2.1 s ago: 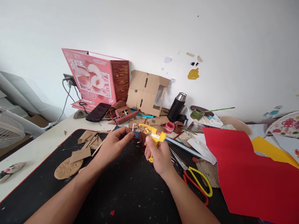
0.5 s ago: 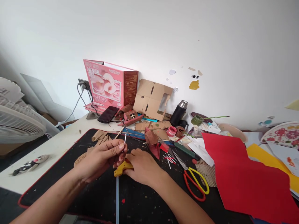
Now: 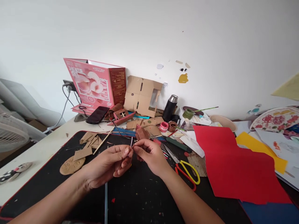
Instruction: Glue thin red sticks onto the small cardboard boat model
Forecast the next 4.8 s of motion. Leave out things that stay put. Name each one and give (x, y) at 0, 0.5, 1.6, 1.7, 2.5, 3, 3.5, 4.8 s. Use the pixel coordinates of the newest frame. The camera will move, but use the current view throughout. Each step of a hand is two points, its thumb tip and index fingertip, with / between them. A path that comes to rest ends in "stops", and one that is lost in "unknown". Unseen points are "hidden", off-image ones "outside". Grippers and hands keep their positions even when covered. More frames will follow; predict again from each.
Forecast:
thin red stick: (132, 142) (146, 144) (153, 140) (152, 140) (146, 143) (146, 144) (147, 144) (150, 145)
small cardboard boat model: (142, 134) (142, 134) (146, 139) (145, 140) (143, 142) (143, 143) (143, 143) (146, 143)
left hand: (133, 149)/(127, 160) (147, 152)/(142, 161) (144, 143)/(147, 128) (144, 143)/(148, 129) (143, 144)/(146, 132) (144, 145)/(146, 132) (143, 146)/(146, 132) (147, 145)/(147, 133)
right hand: (132, 147)/(133, 149) (147, 146)/(145, 148) (153, 142)/(152, 144) (152, 143)/(151, 145) (147, 147)/(146, 150) (147, 147)/(146, 149) (148, 148)/(146, 149) (151, 146)/(149, 147)

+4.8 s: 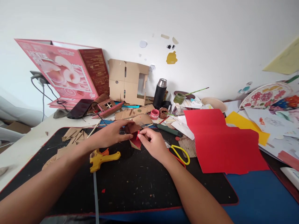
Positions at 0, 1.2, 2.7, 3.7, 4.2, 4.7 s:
left hand: (134, 135)/(136, 123) (131, 134)/(134, 122) (129, 135)/(137, 120) (134, 131)/(132, 128) (139, 135)/(137, 136) (137, 133)/(134, 136)
right hand: (139, 135)/(138, 136) (143, 131)/(143, 134) (143, 131)/(144, 134) (141, 131)/(141, 134) stops

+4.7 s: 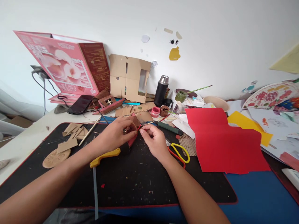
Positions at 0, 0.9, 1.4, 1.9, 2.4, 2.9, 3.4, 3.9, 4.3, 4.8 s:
thin red stick: (139, 128) (130, 119) (126, 120) (120, 122) (122, 124) (125, 121) (127, 117) (134, 121) (135, 125) (127, 119)
scissors with red and yellow handles: (174, 149) (174, 149) (174, 149) (174, 149) (169, 149) (170, 148) (170, 145) (151, 142) (148, 146) (145, 146)
left hand: (138, 130)/(134, 133) (129, 123)/(129, 121) (126, 125)/(124, 125) (123, 128)/(122, 128) (126, 128)/(124, 128) (130, 126)/(128, 126) (134, 121)/(131, 122) (137, 122)/(136, 121) (139, 127)/(137, 126) (133, 120)/(130, 123)
right hand: (141, 129)/(141, 132) (154, 132)/(155, 136) (157, 135)/(158, 138) (164, 140)/(164, 140) (174, 154)/(171, 147) (172, 153)/(172, 149) (176, 143)/(169, 145) (157, 140)/(151, 140) (152, 142)/(143, 139) (153, 142)/(136, 139)

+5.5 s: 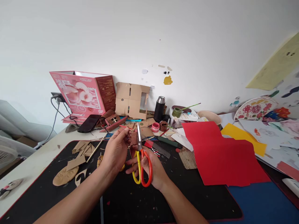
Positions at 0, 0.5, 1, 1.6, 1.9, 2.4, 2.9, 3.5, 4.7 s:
thin red stick: (127, 129) (126, 129) (131, 130) (133, 133) (133, 133) (135, 133) (135, 134) (141, 138) (145, 147)
scissors with red and yellow handles: (141, 154) (139, 157) (139, 156) (141, 154) (141, 153) (141, 153) (150, 152) (168, 161) (172, 170)
left hand: (130, 127)/(128, 131) (130, 127)/(127, 132) (136, 130)/(131, 135) (139, 134)/(135, 137) (140, 135)/(135, 138) (142, 135)/(136, 138) (140, 135)/(137, 137) (142, 143)/(138, 143) (147, 153)/(143, 152)
right hand: (143, 155)/(131, 151) (141, 156)/(129, 155) (131, 151)/(127, 152) (131, 150)/(131, 152) (132, 150)/(131, 153) (132, 150)/(133, 156) (142, 150)/(143, 154) (170, 164)/(169, 162) (143, 148)/(145, 150)

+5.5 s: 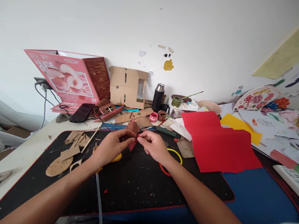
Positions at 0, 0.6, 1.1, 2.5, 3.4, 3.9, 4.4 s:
left hand: (137, 139)/(137, 139) (136, 140)/(135, 141) (133, 138)/(132, 139) (130, 137)/(129, 138) stops
right hand: (137, 138)/(139, 140) (135, 141)/(135, 143) (137, 139)/(137, 141) (138, 134)/(133, 132) stops

